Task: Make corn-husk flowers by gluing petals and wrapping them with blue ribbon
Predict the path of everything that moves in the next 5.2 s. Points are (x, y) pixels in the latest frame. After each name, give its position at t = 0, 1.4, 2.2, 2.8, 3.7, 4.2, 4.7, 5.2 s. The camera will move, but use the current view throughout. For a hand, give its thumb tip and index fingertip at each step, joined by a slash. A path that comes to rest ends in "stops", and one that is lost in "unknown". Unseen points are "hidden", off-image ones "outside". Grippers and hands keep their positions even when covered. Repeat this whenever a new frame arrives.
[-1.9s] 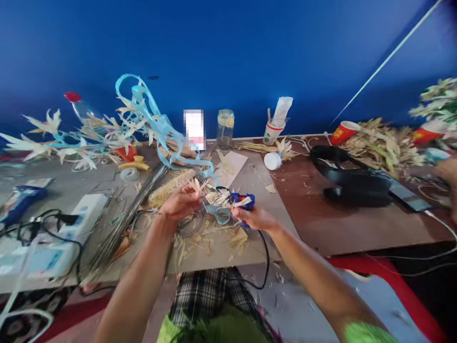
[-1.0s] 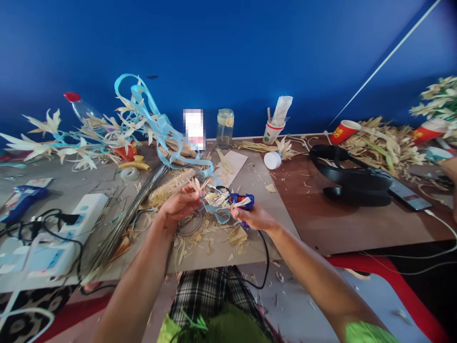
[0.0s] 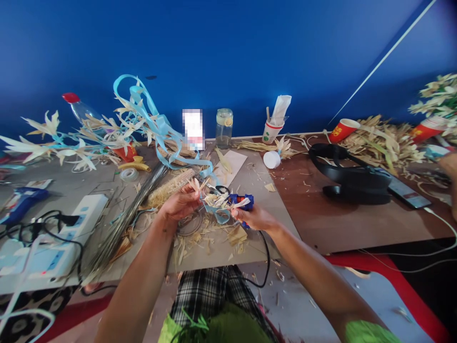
blue hot glue gun: (242, 202) (236, 185) stops
corn-husk flower on a thin stem: (197, 187) (198, 180) (198, 165) (185, 165) (184, 169) (185, 174) stops
long light-blue ribbon: (163, 133) (154, 132) (150, 133) (150, 131) (146, 125) (157, 153) (156, 141) (155, 129)
left hand: (200, 195)/(198, 193) (198, 187)/(198, 189) (191, 182)/(190, 188) (182, 177)/(181, 191) (185, 177)/(183, 192) (186, 184)/(190, 198) unknown
right hand: (231, 212)/(242, 217) (241, 191)/(251, 178) (208, 186)/(213, 192) (204, 173)/(205, 166) (196, 156)/(195, 160) (67, 101)/(69, 107) (89, 139)/(88, 136) outside/(32, 19)

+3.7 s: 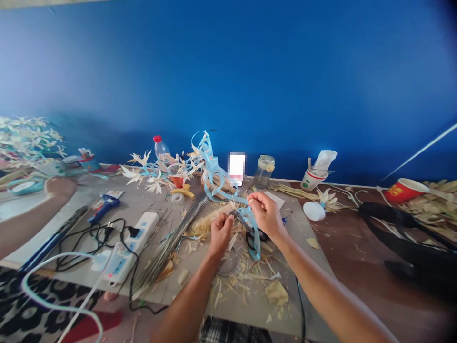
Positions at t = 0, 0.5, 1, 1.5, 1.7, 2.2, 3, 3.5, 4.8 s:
blue hot glue gun: (274, 232) (274, 232) (274, 232) (274, 232) (274, 232) (274, 232) (277, 225) (280, 205) (278, 208)
long light-blue ribbon: (213, 168) (211, 186) (211, 176) (212, 167) (211, 168) (224, 164) stops
translucent glue stick: hidden hidden hidden (163, 121) (215, 137) (241, 218) (267, 219) (262, 211) (261, 214)
right hand: (250, 200)/(248, 202) (168, 146)/(166, 149) (161, 166)/(160, 163) (164, 89)/(170, 105) (235, 125)/(231, 131) (260, 243)/(255, 232) (278, 236)/(285, 232) (275, 214)/(280, 210) (272, 220)/(280, 210)

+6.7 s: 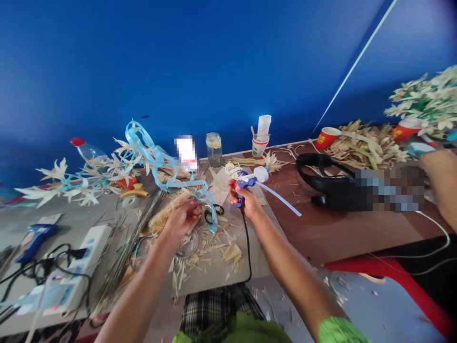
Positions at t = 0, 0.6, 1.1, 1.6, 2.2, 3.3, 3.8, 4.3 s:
blue hot glue gun: (243, 187) (238, 189) (235, 192) (222, 195) (243, 194) (232, 190) (234, 193) (235, 196)
corn-husk flower on a thin stem: hidden hidden (202, 192) (177, 187) (164, 180) (185, 195) (184, 194) (179, 192)
translucent glue stick: (280, 198) (279, 200) (272, 201) (239, 189) (258, 191) (240, 191) (224, 214) (212, 230)
left hand: (197, 205)/(195, 201) (205, 199)/(201, 201) (202, 197)/(199, 200) (194, 198)/(196, 199) (181, 189)/(180, 192) (194, 204)/(193, 206) (194, 204)/(189, 209) (188, 202)/(184, 206)
right hand: (236, 189)/(231, 184) (230, 196)/(222, 191) (228, 202)/(221, 200) (226, 205)/(220, 211) (248, 200)/(239, 205) (232, 191)/(232, 195) unknown

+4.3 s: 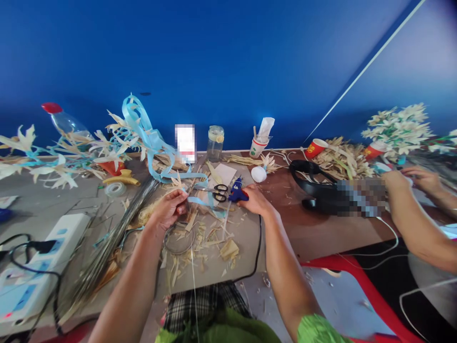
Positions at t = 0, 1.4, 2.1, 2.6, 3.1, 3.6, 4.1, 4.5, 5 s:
corn-husk flower on a thin stem: (179, 183) (174, 183) (172, 184) (170, 183) (170, 182) (169, 183) (182, 180) (186, 180) (189, 182)
black-handled scissors: (218, 192) (229, 183) (215, 210) (217, 212) (210, 212) (227, 200) (218, 192) (218, 190) (221, 174)
left hand: (188, 195)/(183, 198) (187, 195)/(180, 196) (183, 193)/(178, 195) (181, 192)/(177, 194) (181, 191)/(177, 193) (180, 191)/(175, 194) (192, 195)/(188, 194) (193, 195)/(190, 193) (195, 197)/(192, 196)
right hand: (238, 203)/(241, 198) (229, 188)/(226, 175) (219, 213)/(208, 211) (214, 219)/(212, 217) (208, 221)/(205, 217) (222, 203)/(218, 201) (218, 200)/(218, 189) (219, 195)/(219, 186) (220, 178)/(223, 173)

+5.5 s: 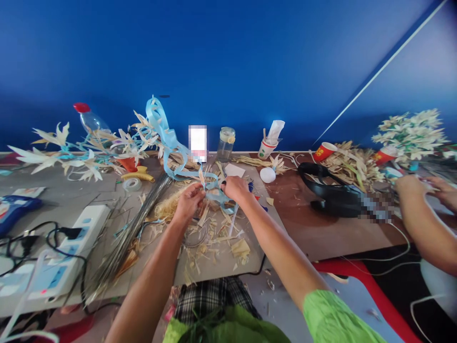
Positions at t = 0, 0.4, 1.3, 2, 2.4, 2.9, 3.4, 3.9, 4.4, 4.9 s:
small white plastic cup: (268, 174) (268, 174) (264, 174) (236, 171) stops
spiky corn-husk blossom: (277, 165) (277, 165) (273, 160) (236, 158) (223, 167) (222, 163) stops
pale corn-husk petals: hidden hidden hidden hidden hidden (233, 149) (219, 175) (220, 182) stops
right hand: (221, 186)/(226, 185) (221, 190)/(226, 189) (263, 168)/(273, 168) (239, 175)/(240, 171) (233, 172)/(233, 172) (228, 158)/(230, 163) (210, 188)/(210, 186) (209, 191)/(209, 193) stops

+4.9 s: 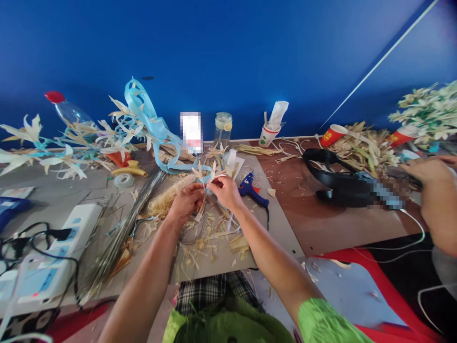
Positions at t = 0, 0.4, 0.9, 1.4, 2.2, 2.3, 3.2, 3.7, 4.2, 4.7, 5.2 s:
corn-husk flower on a thin stem: (200, 172) (202, 172) (200, 170) (198, 170) (200, 168) (199, 168) (201, 167) (201, 168) (199, 167) (191, 168) (192, 172)
left hand: (207, 192)/(205, 188) (208, 193)/(206, 188) (209, 191)/(205, 187) (207, 189)/(202, 187) (210, 190)/(205, 184) (209, 189)/(205, 184) (208, 190)/(205, 184) (207, 189)/(203, 183) (207, 189)/(202, 183) (201, 187)/(194, 181) (200, 187)/(193, 182)

